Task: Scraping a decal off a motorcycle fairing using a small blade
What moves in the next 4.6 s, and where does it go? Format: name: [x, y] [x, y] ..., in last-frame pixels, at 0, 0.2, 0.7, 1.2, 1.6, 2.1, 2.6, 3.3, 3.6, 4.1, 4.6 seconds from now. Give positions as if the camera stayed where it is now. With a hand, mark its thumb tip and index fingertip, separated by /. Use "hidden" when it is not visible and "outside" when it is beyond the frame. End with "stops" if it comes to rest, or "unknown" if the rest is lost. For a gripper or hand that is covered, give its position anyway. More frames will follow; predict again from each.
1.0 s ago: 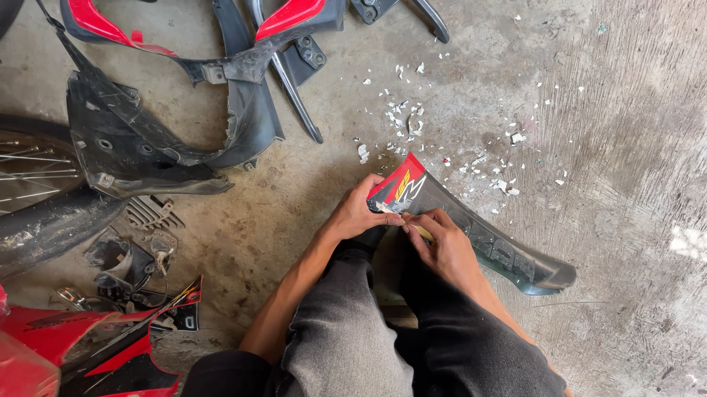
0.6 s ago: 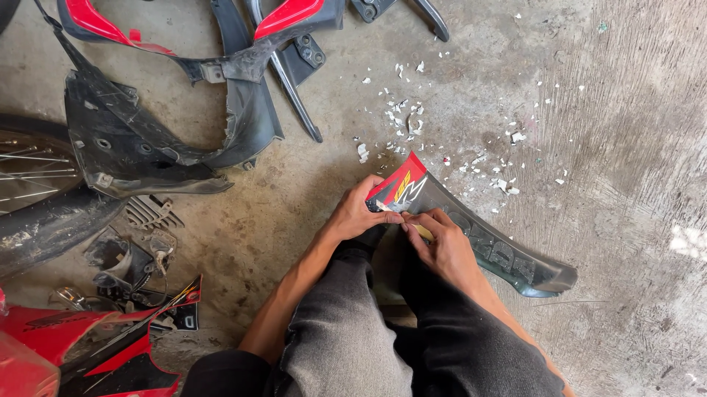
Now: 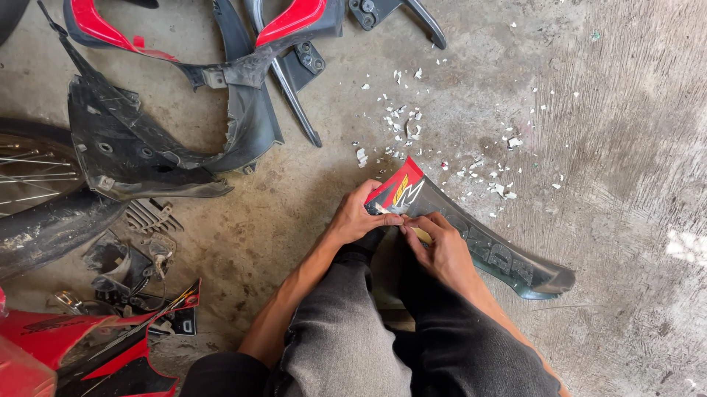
small yellow-handled blade: [416, 230] [416, 231] [416, 231] [418, 230] [417, 230] [419, 230] [417, 221] [396, 192] [396, 191] [470, 166] [452, 162]
right hand: [407, 232]/[405, 229] [407, 232]/[406, 229] [408, 232]/[405, 230] [408, 231]/[407, 229] [409, 232]/[407, 230] [410, 230]/[409, 228] [413, 226]/[414, 222] [392, 207]/[396, 203] [397, 202]/[402, 198] [453, 166]/[447, 184] [433, 164]/[450, 159]

